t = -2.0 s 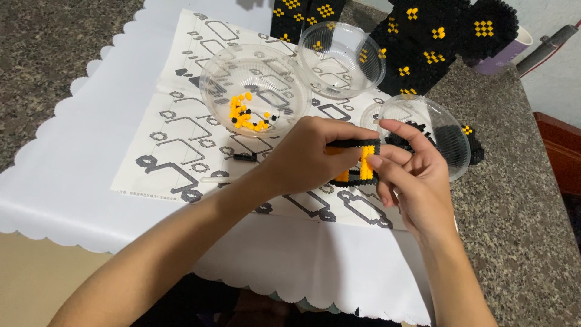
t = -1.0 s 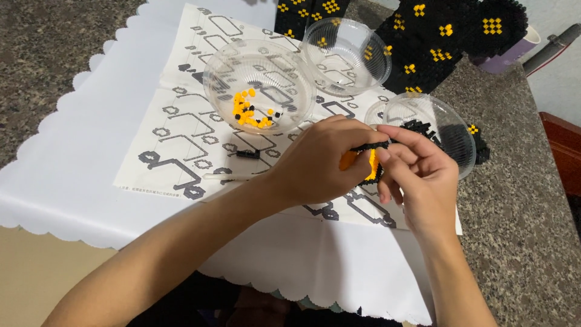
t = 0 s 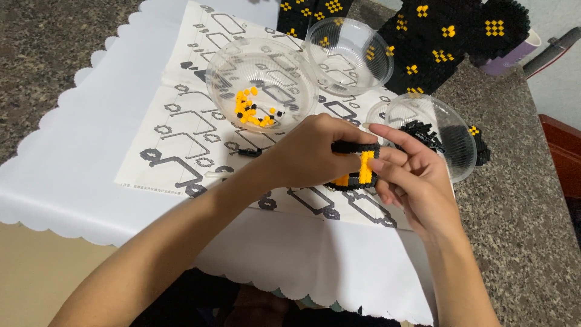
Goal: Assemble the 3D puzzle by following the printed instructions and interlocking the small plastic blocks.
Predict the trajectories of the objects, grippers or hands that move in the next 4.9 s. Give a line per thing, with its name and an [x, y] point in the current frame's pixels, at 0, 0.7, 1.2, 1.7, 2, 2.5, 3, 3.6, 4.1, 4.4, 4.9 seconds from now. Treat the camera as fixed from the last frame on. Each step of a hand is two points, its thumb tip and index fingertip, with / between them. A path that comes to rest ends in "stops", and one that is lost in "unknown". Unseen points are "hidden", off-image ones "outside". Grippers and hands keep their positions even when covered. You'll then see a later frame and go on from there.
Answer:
black and yellow hollow block assembly: [352, 165] [352, 165] [348, 163] [348, 158] stops
left hand: [357, 157]/[375, 143] [358, 157]/[373, 142] [356, 150]/[368, 140] [360, 150]/[371, 132] [358, 157]/[369, 133] [357, 156]/[368, 132] [354, 154]/[367, 128] [354, 148]/[369, 124] stops
right hand: [371, 163]/[368, 130] [370, 162]/[370, 129] [371, 163]/[371, 130] [368, 160]/[370, 130] [370, 157]/[376, 128] [369, 157]/[376, 130] [373, 159]/[374, 129] [373, 167]/[374, 124] [372, 168]/[377, 122] stops

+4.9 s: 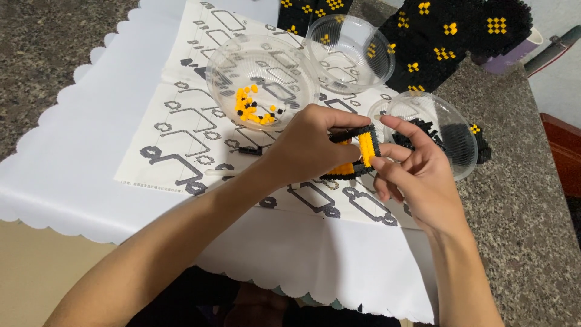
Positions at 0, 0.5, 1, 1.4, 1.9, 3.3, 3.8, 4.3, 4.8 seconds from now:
black and yellow hollow block assembly: [350, 153] [354, 154] [361, 156] [363, 155] [364, 156] [328, 187] [378, 144] [392, 132] [402, 136]
left hand: [355, 148]/[369, 121] [359, 151]/[373, 124] [364, 147]/[378, 126] [363, 146]/[380, 125] [361, 147]/[378, 127] [371, 151]/[385, 140] [386, 139]/[386, 123] [397, 181]/[400, 116] [389, 170]/[393, 133]
right hand: [375, 161]/[381, 122] [375, 156]/[382, 121] [379, 151]/[385, 119] [381, 148]/[387, 117] [381, 146]/[390, 119] [341, 174]/[337, 141] [404, 143]/[397, 121] [437, 138]/[439, 120] [442, 133]/[416, 100]

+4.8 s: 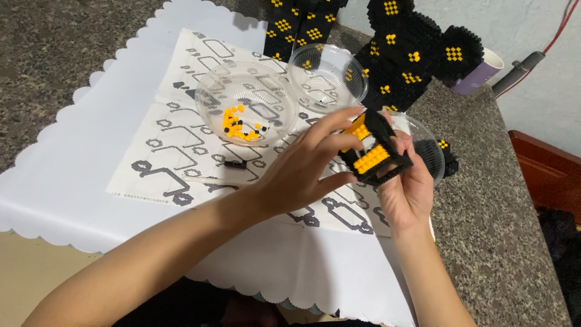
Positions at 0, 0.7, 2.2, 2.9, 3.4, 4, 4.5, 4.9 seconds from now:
black and yellow hollow block assembly: [372, 149] [355, 153] [353, 148] [353, 142] [351, 137] [347, 132] [353, 124] [357, 126]
left hand: [357, 176]/[359, 145] [364, 183]/[365, 126] [364, 175]/[370, 119] [363, 169]/[367, 116] [363, 166]/[362, 144] [353, 156]/[348, 149] [349, 152]/[339, 156] [343, 151]/[341, 158]
right hand: [407, 146]/[387, 119] [386, 145]/[366, 133] [375, 164]/[378, 131] [377, 162]/[409, 126] [376, 161]/[389, 122] [364, 159]/[391, 130] [360, 160]/[392, 131] [354, 161]/[389, 132]

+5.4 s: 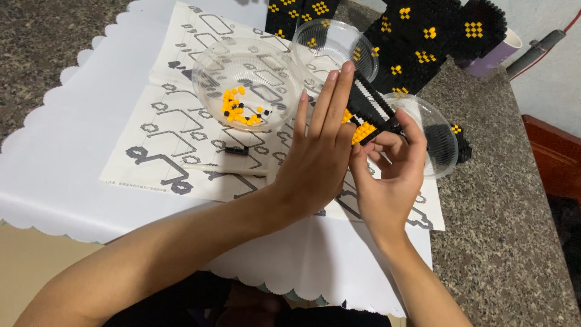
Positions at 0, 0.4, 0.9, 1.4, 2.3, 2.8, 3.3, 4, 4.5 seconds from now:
left hand: [357, 136]/[345, 146] [347, 136]/[342, 144] [347, 138]/[345, 146] [350, 138]/[347, 146] [355, 140]/[355, 140] [352, 144]/[354, 139] [351, 137]/[354, 131] [349, 140]/[351, 137] [347, 147]/[346, 139]
right hand: [358, 147]/[398, 115] [363, 146]/[399, 113] [360, 144]/[397, 114] [361, 145]/[399, 113] [372, 140]/[401, 110] [374, 142]/[385, 120] [373, 141]/[380, 125] [370, 142]/[378, 127] [366, 143]/[381, 122]

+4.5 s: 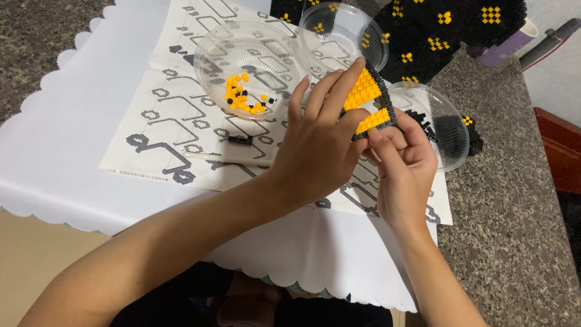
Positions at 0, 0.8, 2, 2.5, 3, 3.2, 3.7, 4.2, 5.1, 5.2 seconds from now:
left hand: [356, 139]/[356, 130] [357, 127]/[354, 133] [365, 128]/[352, 133] [358, 138]/[358, 131] [362, 134]/[359, 131] [361, 135]/[359, 129] [359, 122]/[352, 140] [359, 118]/[365, 128] [362, 123]/[365, 126] [365, 135]/[365, 122]

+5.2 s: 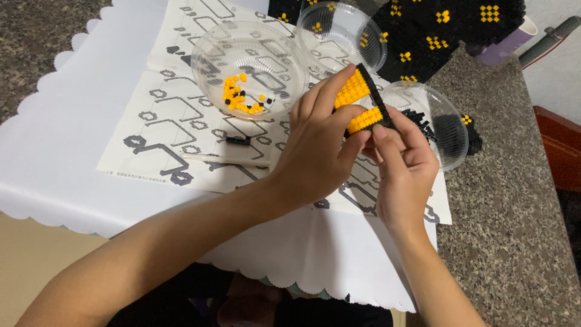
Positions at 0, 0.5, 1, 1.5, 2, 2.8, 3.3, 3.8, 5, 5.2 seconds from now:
black and yellow hollow block assembly: [358, 100] [362, 104] [365, 103] [366, 103] [364, 106] [364, 108] [369, 110] [368, 116] [345, 139] [346, 140]
left hand: [364, 133]/[364, 121] [363, 140]/[342, 131] [364, 132]/[348, 133] [369, 139]/[348, 130] [371, 147]/[353, 124] [380, 149]/[354, 127] [370, 121]/[367, 123] [370, 129]/[369, 125] [348, 135]/[378, 116] [352, 131]/[378, 117]
right hand: [381, 131]/[388, 109] [374, 134]/[390, 105] [375, 132]/[391, 102] [378, 132]/[393, 103] [381, 130]/[397, 102] [392, 125]/[408, 105] [393, 126]/[414, 104] [399, 125]/[417, 107] [373, 136]/[383, 105] [367, 138]/[385, 106]

